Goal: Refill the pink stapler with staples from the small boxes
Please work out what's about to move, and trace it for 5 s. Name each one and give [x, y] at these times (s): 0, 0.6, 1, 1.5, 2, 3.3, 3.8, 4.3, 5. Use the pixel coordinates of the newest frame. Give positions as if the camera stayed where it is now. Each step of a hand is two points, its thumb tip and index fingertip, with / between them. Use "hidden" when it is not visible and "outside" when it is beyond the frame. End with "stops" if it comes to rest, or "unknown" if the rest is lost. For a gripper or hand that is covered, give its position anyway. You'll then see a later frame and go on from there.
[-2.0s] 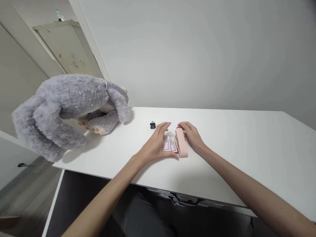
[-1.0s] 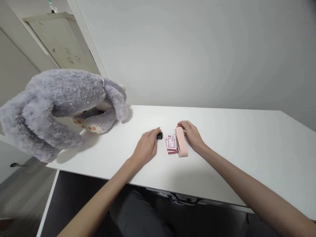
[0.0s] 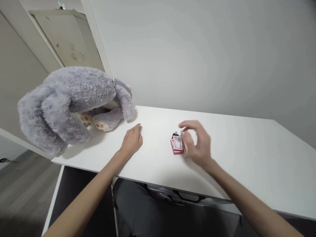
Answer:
pink stapler: [185, 142] [185, 142] [201, 145] [236, 146] [252, 149] [249, 148] stops
black binder clip: [175, 135] [175, 135] [185, 137] [215, 136] [232, 139] [229, 137] stops
red and white staple box: [178, 143] [178, 143] [191, 145] [225, 146] [241, 148] [238, 147] stops
red and white staple box: [177, 149] [177, 149] [191, 151] [224, 152] [240, 153] [236, 152] stops
red and white staple box: [178, 153] [178, 153] [193, 155] [225, 155] [241, 157] [236, 156] stops
left hand: [140, 135]/[143, 126] [138, 137]/[141, 132] [138, 136]/[142, 133] [138, 135]/[142, 131] [138, 135]/[141, 131] [142, 141]/[143, 136] stops
right hand: [183, 133]/[177, 128] [149, 134]/[156, 127] [165, 135]/[172, 128] [193, 133]/[197, 127] [206, 133]/[207, 130] [203, 140]/[199, 134] stops

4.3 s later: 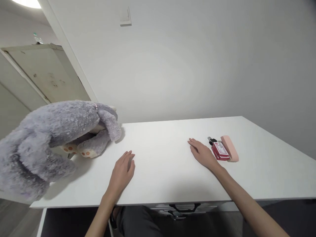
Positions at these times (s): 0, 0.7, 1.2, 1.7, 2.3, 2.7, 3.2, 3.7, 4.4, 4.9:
pink stapler: [230, 149] [230, 149] [230, 149] [228, 147] [224, 143] [225, 143] [221, 143] [205, 141] [150, 146] [164, 144]
black binder clip: [212, 141] [212, 141] [212, 141] [212, 141] [211, 140] [211, 141] [207, 140] [193, 140] [141, 146] [132, 149]
red and white staple box: [221, 149] [221, 149] [221, 149] [221, 149] [218, 148] [218, 149] [215, 149] [200, 148] [143, 154] [135, 156]
red and white staple box: [220, 155] [220, 155] [220, 155] [220, 155] [218, 154] [218, 154] [215, 154] [200, 153] [145, 161] [137, 160]
red and white staple box: [221, 158] [221, 158] [221, 158] [221, 158] [219, 157] [219, 158] [215, 157] [200, 157] [143, 166] [142, 165]
left hand: [134, 161]/[135, 155] [134, 160]/[134, 155] [133, 161]/[134, 155] [133, 161]/[134, 156] [133, 161]/[135, 156] [134, 162]/[135, 156] [134, 162]/[135, 157] [134, 163]/[136, 157] [132, 159]/[130, 151] [151, 167]/[156, 159]
right hand: [192, 147]/[187, 142] [190, 147]/[185, 142] [221, 155]/[217, 145] [230, 149]/[232, 143] [224, 142]/[223, 140] [224, 143]/[223, 141] [219, 142]/[219, 140] [204, 142]/[203, 139] [149, 147]/[150, 143] [165, 144]/[164, 141]

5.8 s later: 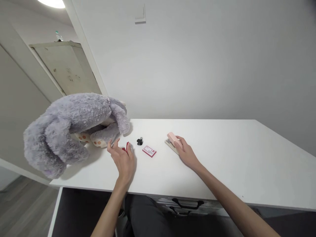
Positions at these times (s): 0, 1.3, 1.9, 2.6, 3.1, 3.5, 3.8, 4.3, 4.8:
pink stapler: [174, 142] [170, 144] [172, 144] [172, 146] [172, 146] [171, 147] [170, 148] [168, 150] [170, 145]
left hand: [129, 144]/[120, 139] [146, 151]/[147, 143] [167, 146]/[168, 143] [174, 153]/[170, 151] [171, 154]/[175, 153] [170, 155]/[173, 155] [170, 157]/[172, 156] [160, 147]/[159, 148] [152, 144]/[148, 149]
right hand: [176, 141]/[175, 138] [172, 145]/[172, 140] [173, 145]/[171, 141] [178, 141]/[172, 138] [177, 143]/[170, 141] [176, 145]/[170, 142] [175, 148]/[169, 144] [174, 147]/[170, 143] [174, 144]/[175, 140]

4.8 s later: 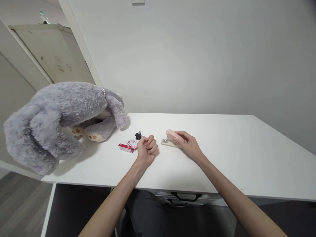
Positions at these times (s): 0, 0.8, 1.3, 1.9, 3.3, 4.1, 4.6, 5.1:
pink stapler: [173, 138] [141, 130] stops
small metal staple strip: hidden hidden [152, 147] [153, 146] hidden hidden [167, 138] hidden
left hand: [150, 139]/[147, 144] [158, 142]/[153, 146] [148, 133]/[153, 134] [149, 133]/[153, 134] [155, 146]/[157, 141] [159, 140]/[159, 136] [152, 137]/[156, 143] [156, 135]/[154, 138]
right hand: [174, 138]/[174, 134] [160, 131]/[158, 126] [154, 143]/[153, 139] [152, 147]/[152, 143] [160, 139]/[164, 141] [163, 141]/[161, 141] [160, 141]/[159, 138] [160, 141]/[162, 141]

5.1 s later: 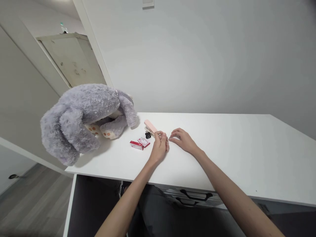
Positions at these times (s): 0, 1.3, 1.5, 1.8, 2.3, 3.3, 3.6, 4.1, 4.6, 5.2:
red and white staple box: hidden [164, 143] [160, 142] [160, 140] [165, 134] [160, 132] [164, 135] [164, 135] [164, 135] [165, 133]
small metal staple strip: hidden [173, 141] [173, 141] [173, 141] [177, 134] [179, 130] [177, 130] [172, 134] [170, 132] hidden
left hand: [166, 132]/[164, 135] [156, 129]/[157, 137] [150, 129]/[155, 136] [148, 128]/[154, 137] [161, 129]/[159, 133] [153, 128]/[155, 135] [157, 129]/[157, 136] [160, 129]/[159, 136] [158, 129]/[158, 135] [160, 128]/[162, 131]
right hand: [169, 138]/[170, 139] [173, 137]/[167, 141] [172, 137]/[166, 141] [172, 138]/[169, 143] [177, 130]/[172, 134] [178, 127]/[174, 131] [176, 126]/[173, 129] [168, 135]/[169, 135] [171, 131]/[168, 131] [172, 130]/[169, 132]

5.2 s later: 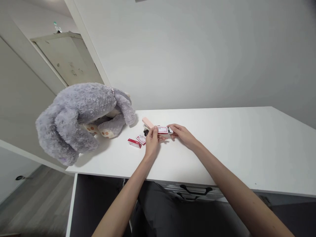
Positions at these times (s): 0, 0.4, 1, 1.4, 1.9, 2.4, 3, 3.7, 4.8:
red and white staple box: [162, 130] [161, 130] [164, 130] [164, 131] [164, 133] [163, 135] [170, 123] [157, 143] [144, 142]
left hand: [157, 126]/[159, 129] [155, 125]/[158, 130] [162, 127]/[163, 130] [163, 128]/[165, 131] [162, 126]/[168, 133] [158, 125]/[167, 135] [171, 133]/[174, 149] [184, 163]/[178, 170] [171, 151]/[166, 154]
right hand: [170, 126]/[166, 129] [170, 126]/[167, 129] [169, 127]/[169, 128] [169, 127]/[169, 128] [167, 132]/[165, 129] [166, 140]/[162, 124] [169, 129]/[170, 120] [158, 146]/[158, 135] [170, 134]/[170, 138]

